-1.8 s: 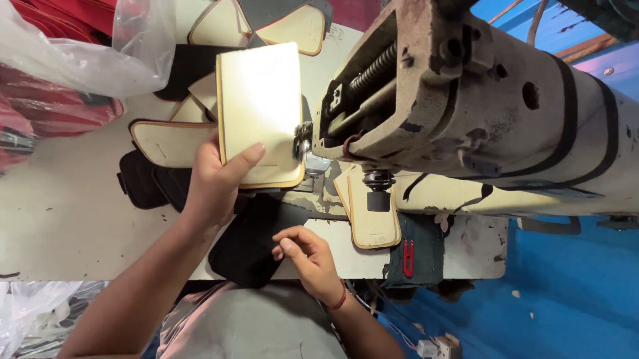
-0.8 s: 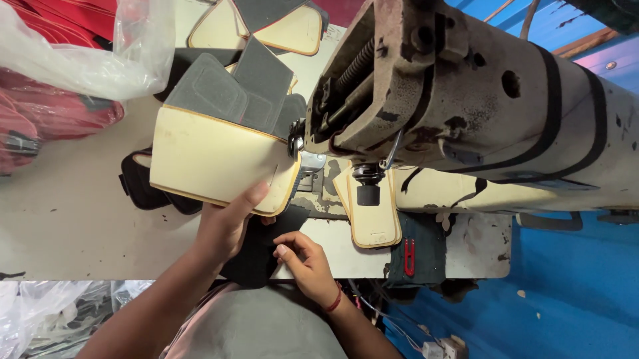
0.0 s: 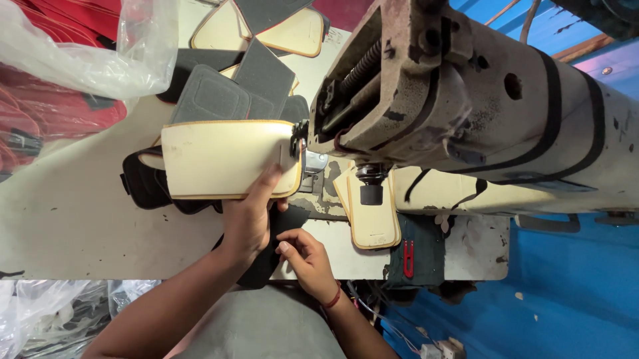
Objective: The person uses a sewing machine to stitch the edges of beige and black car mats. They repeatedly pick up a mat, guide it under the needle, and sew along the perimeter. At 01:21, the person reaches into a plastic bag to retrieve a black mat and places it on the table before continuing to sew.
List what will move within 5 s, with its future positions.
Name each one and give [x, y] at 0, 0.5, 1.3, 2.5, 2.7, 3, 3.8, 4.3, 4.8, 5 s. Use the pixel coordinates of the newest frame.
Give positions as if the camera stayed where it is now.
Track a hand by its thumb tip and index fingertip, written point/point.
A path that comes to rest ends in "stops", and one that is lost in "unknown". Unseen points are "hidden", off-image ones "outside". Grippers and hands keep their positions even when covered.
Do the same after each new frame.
beige mat with yellow edge: [232, 160] [236, 151] [253, 192] [260, 183] [261, 174] [260, 154] [262, 108] [264, 132] [224, 162] [225, 134]
dark gray stitched mat: [213, 98] [213, 98] [213, 98] [213, 98] [213, 98] [213, 98] [213, 98] [213, 98] [223, 130] [238, 118]
left hand: [275, 170]/[278, 164] [256, 158]/[278, 156] [273, 197]/[301, 195] [251, 207]/[235, 177] [254, 194]/[237, 165] [252, 169]/[235, 141] [254, 124]/[237, 98] [256, 172]/[248, 157] [227, 163]/[207, 121] [242, 218]/[229, 196]
right hand: [283, 246]/[278, 241] [283, 245]/[279, 241] [283, 259]/[285, 251] [294, 232]/[283, 236] [298, 221]/[288, 226] [298, 202]/[287, 204] [483, 217]/[518, 214] [398, 223]/[413, 214] [354, 227]/[383, 207] [357, 227]/[386, 207]

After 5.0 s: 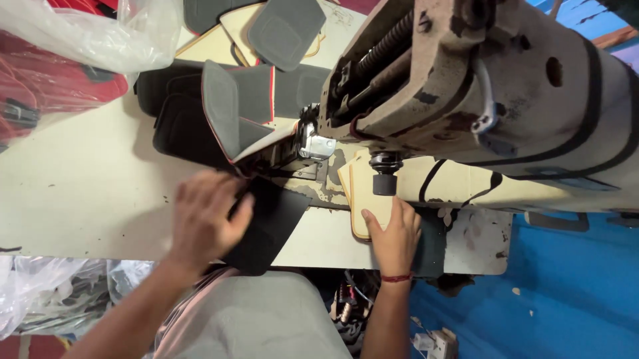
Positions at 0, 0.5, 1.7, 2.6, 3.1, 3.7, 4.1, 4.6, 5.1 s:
beige mat with yellow edge: [372, 196] [367, 195] [362, 251] [268, 217] [268, 213] [265, 194] [264, 189] stops
black mat piece: [268, 224] [271, 228] [265, 207] hidden hidden hidden hidden hidden hidden
left hand: [248, 199]/[236, 176] [262, 217]/[253, 210] [250, 211]/[256, 193] [245, 216]/[262, 198] [241, 205]/[262, 190] [237, 177]/[258, 173] [237, 173]/[256, 169] [234, 168]/[254, 165] [246, 219]/[256, 198]
right hand: [363, 214]/[394, 195] [363, 215]/[381, 205] [371, 253]/[363, 238] [296, 238]/[307, 222] [305, 221]/[312, 207] [326, 201]/[336, 189] [499, 202]/[535, 201] [456, 215]/[469, 202] [292, 243]/[281, 241]

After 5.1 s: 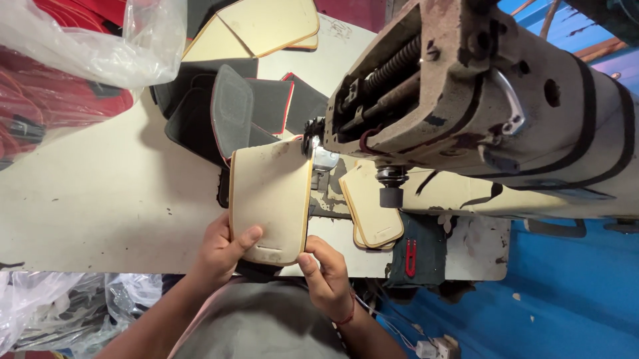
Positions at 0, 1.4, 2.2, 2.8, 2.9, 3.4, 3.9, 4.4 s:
beige mat with yellow edge: [270, 202] [278, 131] [261, 122] [256, 149] [254, 158] [253, 147] [255, 136] [257, 178]
left hand: [255, 231]/[264, 209] [273, 154]/[280, 135] [270, 141]/[268, 127] [276, 181]/[281, 170] [283, 187]/[285, 177] [295, 166]/[293, 157] [273, 152]/[288, 157] [284, 180]/[315, 179]
right hand: [301, 255]/[290, 252] [299, 230]/[291, 224] [297, 239]/[292, 233] [294, 241]/[292, 233] [294, 242]/[291, 235] [293, 242]/[291, 235] [291, 242]/[290, 237] [287, 251]/[290, 241]

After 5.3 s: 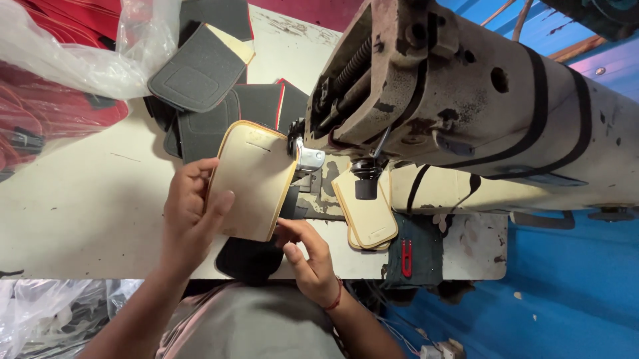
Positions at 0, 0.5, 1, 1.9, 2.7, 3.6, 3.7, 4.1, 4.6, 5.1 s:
beige mat with yellow edge: [252, 182] [254, 188] [253, 174] [255, 123] [222, 122] [187, 114] stops
beige mat with yellow edge: [366, 209] [366, 209] [366, 209] [366, 209] [366, 209] [353, 225] [354, 225] [300, 255] [274, 242] [268, 236]
black mat piece: [250, 259] [250, 259] [250, 259] [250, 259] [250, 259] [263, 234] [265, 235] [283, 207] hidden hidden
left hand: [228, 195]/[216, 164] [242, 209]/[232, 177] [254, 207]/[233, 172] [255, 141]/[238, 114] [228, 166]/[187, 133] [251, 234]/[235, 207] [249, 234]/[238, 218] [265, 234]/[276, 210] [255, 235]/[269, 215] [250, 234]/[263, 213]
right hand: [286, 244]/[278, 222] [292, 231]/[277, 229] [295, 219]/[285, 223] [497, 217]/[522, 215] [413, 217]/[438, 210] [371, 232]/[373, 220] [373, 231]/[372, 222] [331, 264]/[336, 247] [302, 256]/[311, 239] [295, 253]/[306, 237]

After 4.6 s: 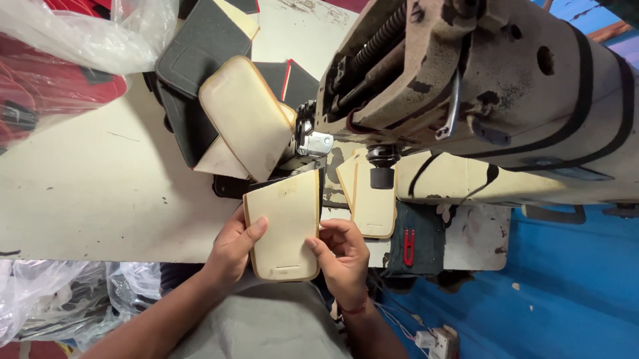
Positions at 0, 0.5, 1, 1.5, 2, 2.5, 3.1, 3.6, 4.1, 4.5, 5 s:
beige mat with yellow edge: [284, 226] [278, 221] [265, 208] [262, 200] [260, 193] [264, 189] [262, 182] [263, 153] [263, 130] [264, 122] [260, 140]
left hand: [263, 220]/[277, 200] [258, 218]/[271, 198] [244, 200]/[256, 182] [240, 190]/[253, 173] [238, 184]/[250, 164] [237, 189]/[248, 169] [249, 209]/[256, 195] [254, 179]/[262, 154] [257, 142]/[261, 127] [258, 124]/[264, 110] [249, 147]/[251, 139]
right hand: [310, 242]/[320, 225] [304, 238]/[315, 223] [302, 208]/[298, 218] [431, 211]/[449, 204] [488, 198]/[531, 201] [291, 240]/[280, 231] [295, 237]/[277, 242] [297, 206]/[280, 213] [288, 221]/[280, 218] [293, 231]/[288, 227] [291, 232]/[287, 227]

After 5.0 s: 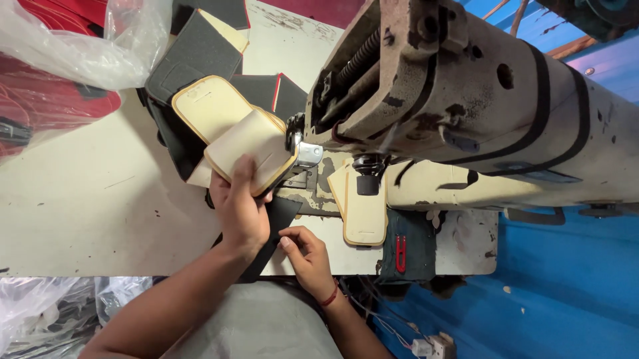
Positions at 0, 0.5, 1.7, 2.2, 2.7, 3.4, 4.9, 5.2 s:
beige mat with yellow edge: [252, 153] [252, 155] [255, 145] [254, 157] [255, 157] [251, 172] [260, 138] [257, 114]
left hand: [241, 159]/[243, 151] [252, 173]/[267, 172] [254, 161]/[272, 165] [263, 176]/[295, 181] [267, 175]/[294, 180] [234, 185]/[229, 169] [253, 157]/[242, 128] [252, 135]/[240, 106]
right hand: [284, 240]/[280, 236] [283, 238]/[280, 232] [280, 239]/[280, 233] [280, 245]/[285, 241] [275, 249]/[281, 234] [278, 239]/[282, 212] [393, 218]/[398, 213] [498, 211]/[515, 208]

